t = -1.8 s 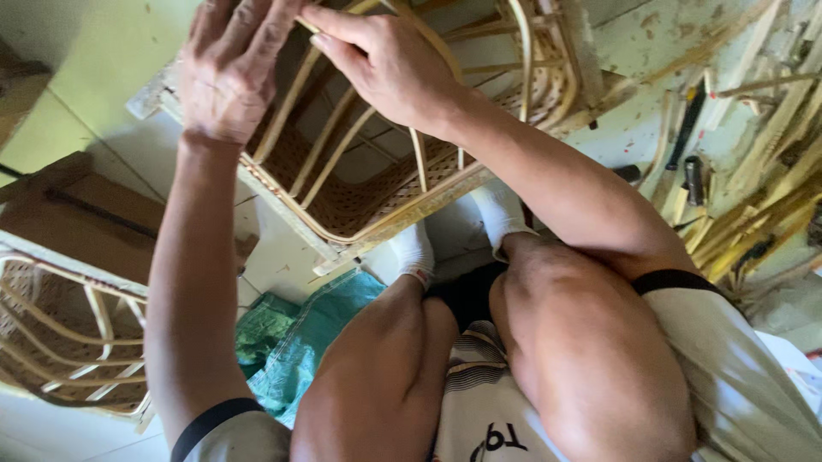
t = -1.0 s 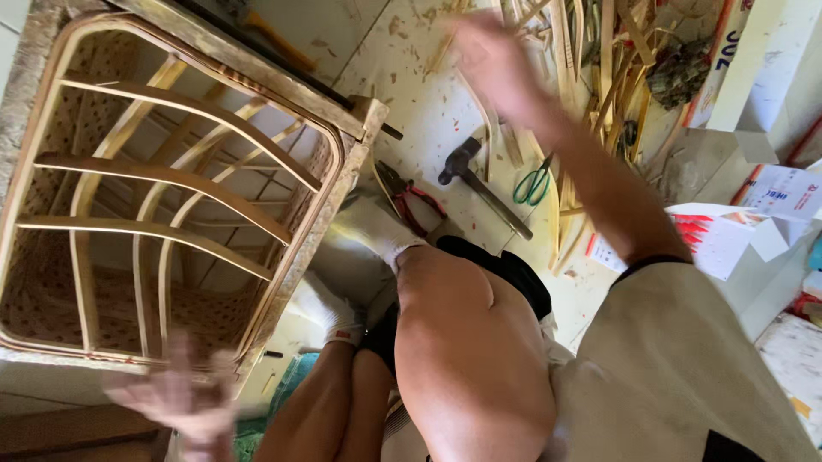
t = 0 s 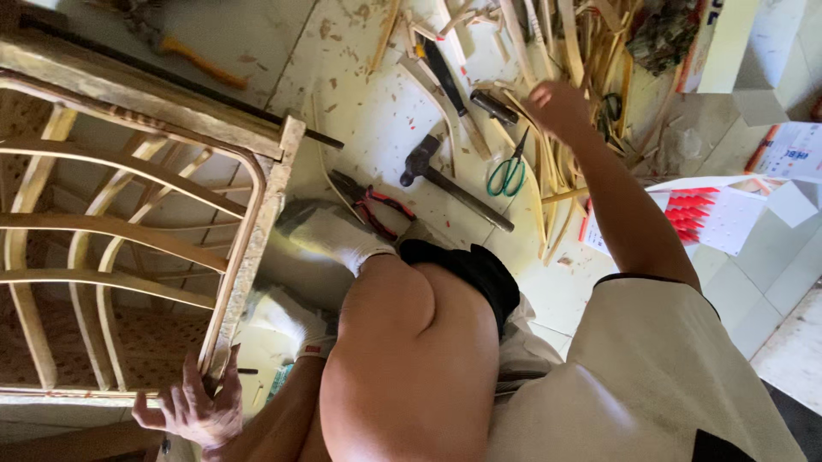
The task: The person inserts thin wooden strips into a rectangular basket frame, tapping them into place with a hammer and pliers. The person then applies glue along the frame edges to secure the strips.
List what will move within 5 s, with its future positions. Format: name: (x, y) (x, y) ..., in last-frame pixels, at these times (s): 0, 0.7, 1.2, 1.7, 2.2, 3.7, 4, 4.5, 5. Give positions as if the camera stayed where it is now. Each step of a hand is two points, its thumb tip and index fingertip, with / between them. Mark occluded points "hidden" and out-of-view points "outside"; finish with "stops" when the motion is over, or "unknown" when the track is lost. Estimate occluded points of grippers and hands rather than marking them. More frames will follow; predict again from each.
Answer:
rectangular basket in wooden frame: (116, 231) (119, 233) (120, 223) (128, 234) (166, 203) (135, 229) (118, 243) (110, 233) (109, 241)
hammer: (452, 187) (452, 187) (452, 187) (452, 187) (452, 187) (452, 187) (452, 187) (435, 170) (444, 148)
thin wooden rib strip: hidden hidden (514, 49) (133, 207) (9, 299) (51, 294) (30, 311) stops
flat bamboo strip: (539, 167) (529, 182) (521, 173) (521, 173) (521, 173) (521, 173) (521, 173) (521, 173) hidden
left hand: (232, 352)/(190, 352) (235, 358)/(191, 357) (251, 344)/(209, 337) (252, 328)/(220, 321) (262, 311)/(222, 308) unknown
right hand: (524, 95)/(535, 93) (495, 116)/(504, 121) (513, 56)/(520, 59) (120, 145)/(88, 143) (5, 264)/outside (36, 279)/outside (78, 293)/(10, 267) (412, 191)/(416, 172) (432, 157)/(441, 144)

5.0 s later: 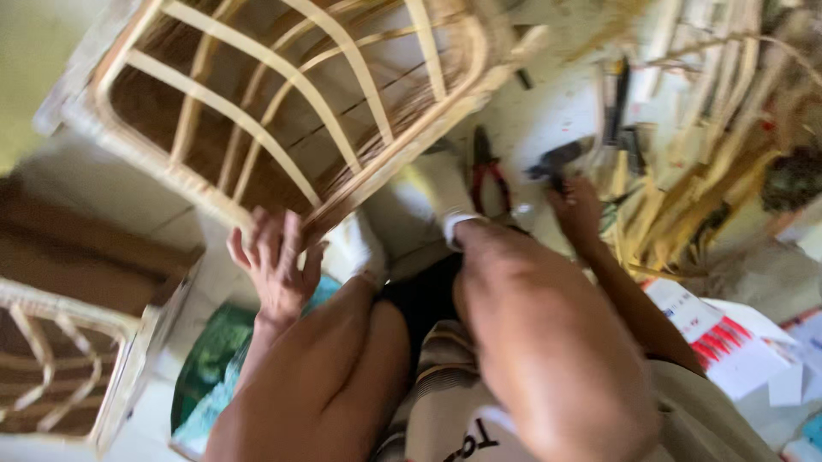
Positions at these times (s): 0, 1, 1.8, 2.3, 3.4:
rectangular basket in wooden frame: (295, 90) (307, 86) (293, 87) (294, 85) (298, 67)
hammer: (565, 184) (431, 180) (548, 104) (554, 91) (559, 16)
left hand: (318, 238)/(288, 215) (292, 221)/(223, 185) (260, 218)/(230, 193) (257, 215)/(237, 195) (88, 140)/(93, 129)
right hand: (545, 185)/(560, 178) (433, 193)/(413, 163) (549, 119)/(548, 111) (561, 105)/(553, 98) outside

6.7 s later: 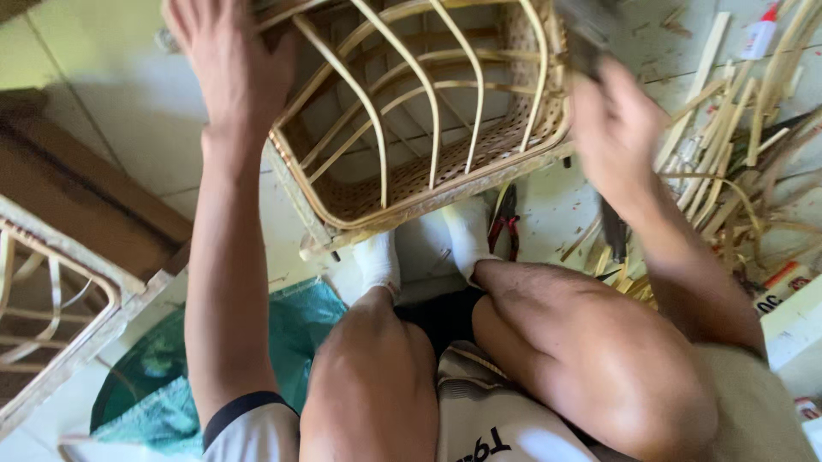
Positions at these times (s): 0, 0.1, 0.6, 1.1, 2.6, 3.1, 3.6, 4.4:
hammer: (593, 90) (646, 156) (581, 258) (575, 244) (575, 244) (580, 245) (618, 126) outside
right hand: (574, 83)/(563, 72) (607, 161)/(599, 150) (508, 364)/(501, 311) (525, 105)/(525, 87) (557, 244)/(579, 242) (556, 246)/(569, 247) (580, 154)/(571, 144) outside/(517, 6)

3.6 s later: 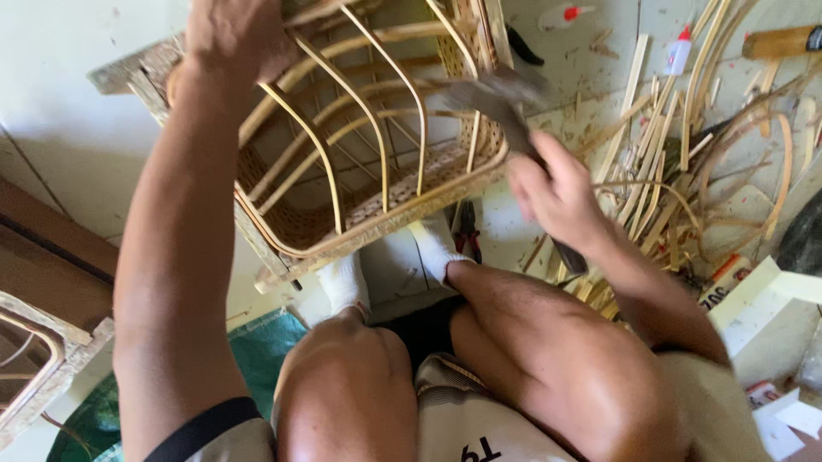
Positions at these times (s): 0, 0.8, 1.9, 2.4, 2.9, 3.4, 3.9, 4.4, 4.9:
rectangular basket in wooden frame: (353, 129) (352, 122) (338, 99) (340, 101) (347, 100) (348, 102) (346, 99) (345, 94) (343, 102)
hammer: (524, 148) (467, 3) (335, 28) (184, 59) (193, 107) (229, 166) (171, 88) (199, 129) (287, 253)
right hand: (520, 168)/(512, 160) (454, 26)/(449, 38) (336, 35)/(347, 51) (213, 69)/(233, 79) (225, 117)/(214, 81) (265, 166)/(239, 128) (219, 90)/(206, 63) (237, 132)/(217, 97) (314, 245)/(286, 215)

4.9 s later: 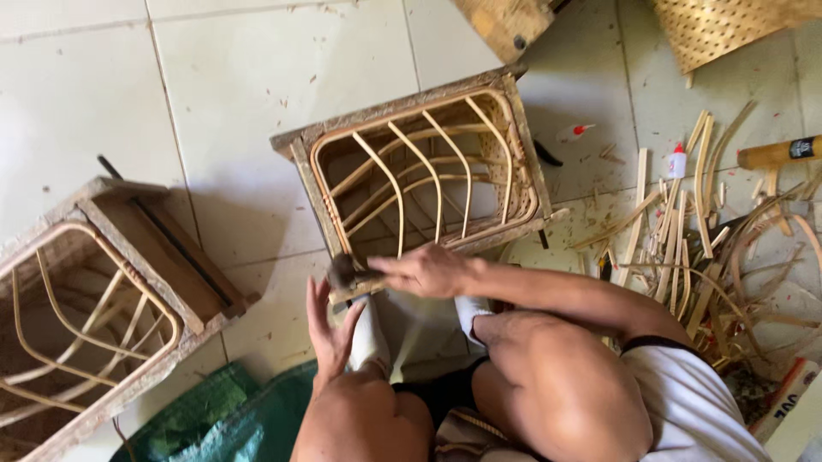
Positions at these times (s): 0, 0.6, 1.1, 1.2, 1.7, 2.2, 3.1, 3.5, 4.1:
hammer: (370, 271) (483, 276) (582, 265) (580, 258) (572, 241) (551, 318) (558, 324) stops
left hand: (362, 307)/(312, 279) (372, 303)/(366, 270) (369, 300)/(386, 281) (369, 300)/(385, 281) (380, 302)/(366, 275) (370, 276)/(368, 275) (364, 279)/(357, 273) (370, 280)/(363, 275) (395, 267)/(390, 256)
right hand: (383, 284)/(365, 258) (489, 293)/(478, 270) (574, 278)/(566, 286) (571, 270)/(563, 274) (558, 257)/(553, 263) (510, 371)/(511, 368) (564, 283)/(566, 284) (557, 201)/(558, 204) (503, 337)/(506, 335)

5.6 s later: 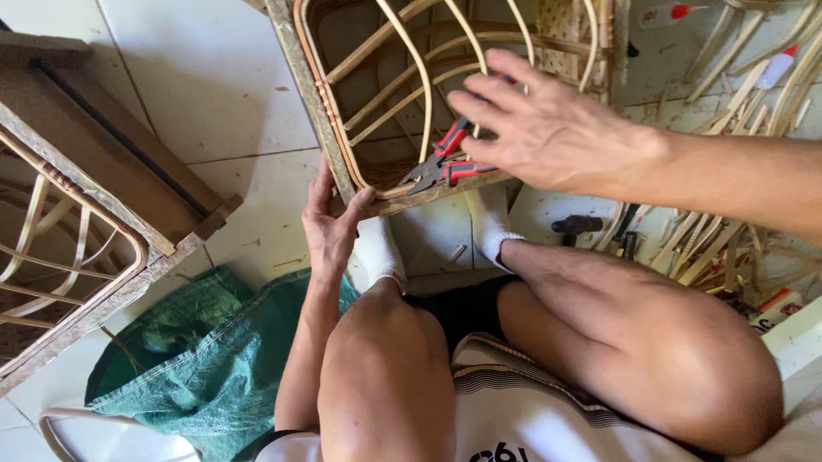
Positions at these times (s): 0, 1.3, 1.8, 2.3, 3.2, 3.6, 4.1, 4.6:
rectangular basket in wooden frame: (456, 77) (446, 59) (438, 59) (442, 56) (459, 47) stops
red-handled pliers: (443, 160) (467, 156) (457, 147) (459, 139) (422, 138) (438, 80) (383, 24) (376, 14)
left hand: (371, 193)/(330, 151) (393, 196)/(401, 193) (408, 182)/(401, 175) (363, 177)/(345, 152) (375, 176)/(336, 139) (345, 142)/(327, 120) (331, 17)/outside (336, 15)/outside
right hand: (504, 153)/(484, 133) (516, 147)/(509, 132) (501, 138)/(505, 122) (510, 130)/(489, 117) (457, 115)/(454, 109) (477, 111)/(453, 93) (412, 74)/(404, 63) (412, 58)/(416, 57)

